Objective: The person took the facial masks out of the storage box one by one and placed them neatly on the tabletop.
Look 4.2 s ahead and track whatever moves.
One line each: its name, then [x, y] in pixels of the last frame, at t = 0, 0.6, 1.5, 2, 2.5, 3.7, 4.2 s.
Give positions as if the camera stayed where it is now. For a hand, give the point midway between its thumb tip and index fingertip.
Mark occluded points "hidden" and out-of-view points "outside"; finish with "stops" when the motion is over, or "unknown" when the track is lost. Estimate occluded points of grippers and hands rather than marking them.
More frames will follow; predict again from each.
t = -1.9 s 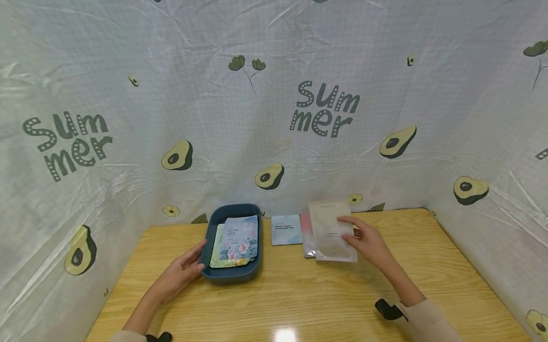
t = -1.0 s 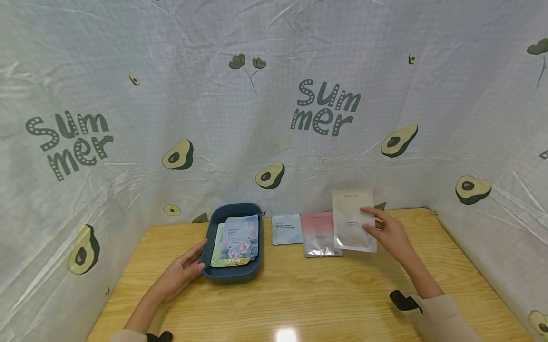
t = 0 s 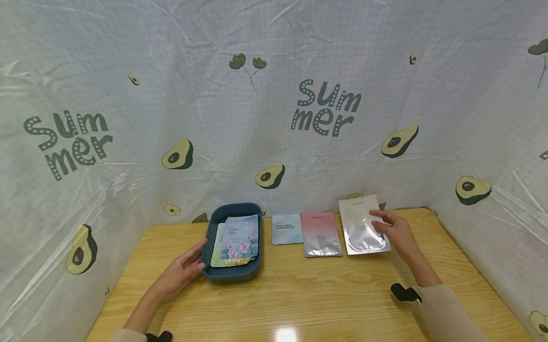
cream and silver facial mask packet: [365, 225] [361, 228] [357, 227] [354, 229] stops
right hand: [368, 216] [364, 219] [360, 216] [356, 218] [357, 222] [337, 218] [303, 211]

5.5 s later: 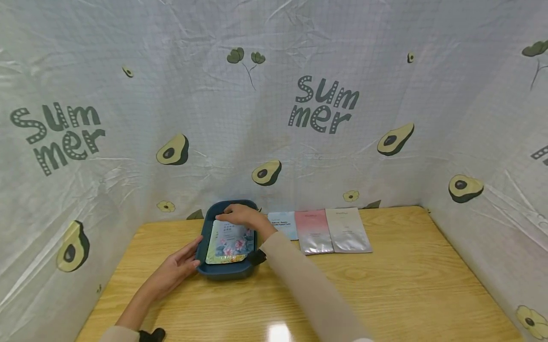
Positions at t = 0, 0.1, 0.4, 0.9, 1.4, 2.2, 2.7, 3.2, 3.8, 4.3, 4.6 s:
blue floral facial mask packet: [235, 237] [235, 237] [235, 237] [229, 239] [228, 240] [224, 241] [224, 241] [224, 237] stops
right hand: [217, 215] [216, 218] [214, 228] [217, 229] [219, 227] [224, 222] [222, 230] [223, 222] [221, 229] stops

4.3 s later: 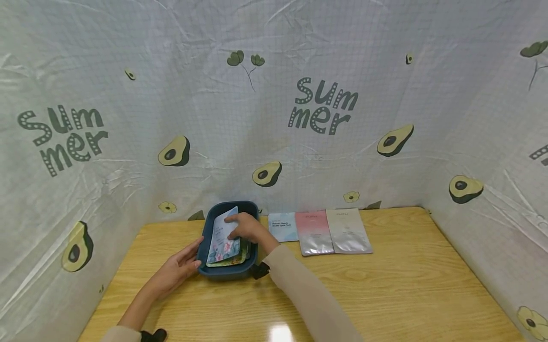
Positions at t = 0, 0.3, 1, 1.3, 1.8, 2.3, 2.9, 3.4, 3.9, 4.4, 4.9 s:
blue floral facial mask packet: [224, 237] [227, 236] [236, 226] [242, 223] [255, 219] [271, 218] [281, 219] [289, 221] [299, 222] [313, 223] [329, 221]
right hand: [222, 230] [224, 229] [236, 219] [241, 215] [256, 212] [270, 210] [279, 213] [287, 214] [298, 215] [312, 215] [327, 214]

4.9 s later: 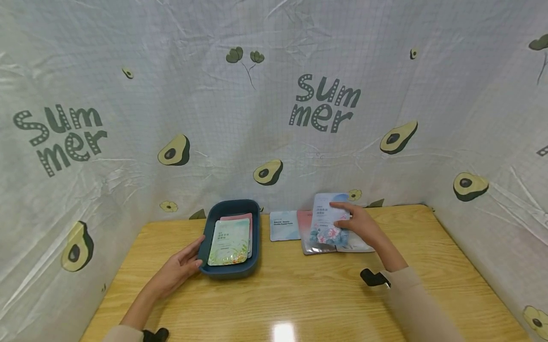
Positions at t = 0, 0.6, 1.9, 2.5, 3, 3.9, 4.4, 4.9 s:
blue floral facial mask packet: [330, 219] [351, 218] [385, 219] [391, 221] [387, 222] stops
right hand: [328, 213] [350, 213] [384, 209] [390, 210] [386, 211] [386, 217] [360, 209] [320, 214]

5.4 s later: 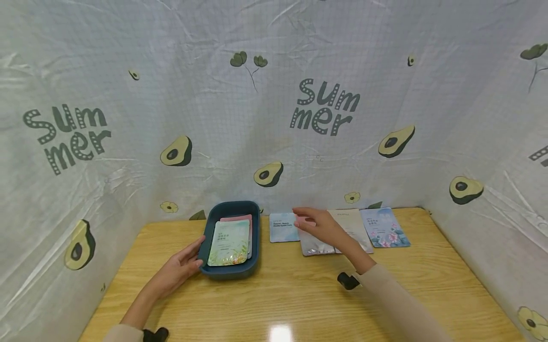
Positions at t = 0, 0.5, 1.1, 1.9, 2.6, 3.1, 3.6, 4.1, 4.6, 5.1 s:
right hand: [291, 217] [273, 220] [255, 213] [223, 200] [217, 223] [219, 232] [219, 232] [220, 232] [224, 239] [228, 233]

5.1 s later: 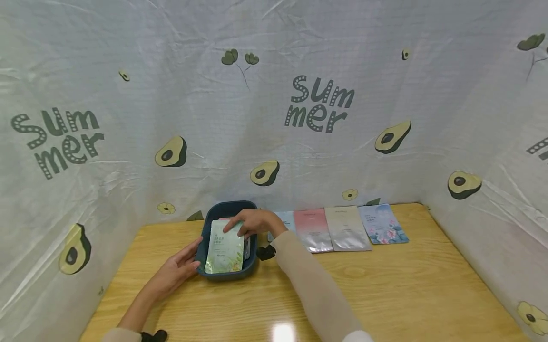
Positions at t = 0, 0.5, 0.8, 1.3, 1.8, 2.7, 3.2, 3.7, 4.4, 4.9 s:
green floral facial mask packet: [225, 246] [224, 240] [222, 245] [223, 236] [225, 219] [242, 209] [264, 212] [279, 218] [298, 225] [297, 240]
right hand: [225, 233] [226, 222] [216, 237] [220, 232] [223, 215] [242, 206] [263, 211] [279, 215] [298, 224] [297, 238]

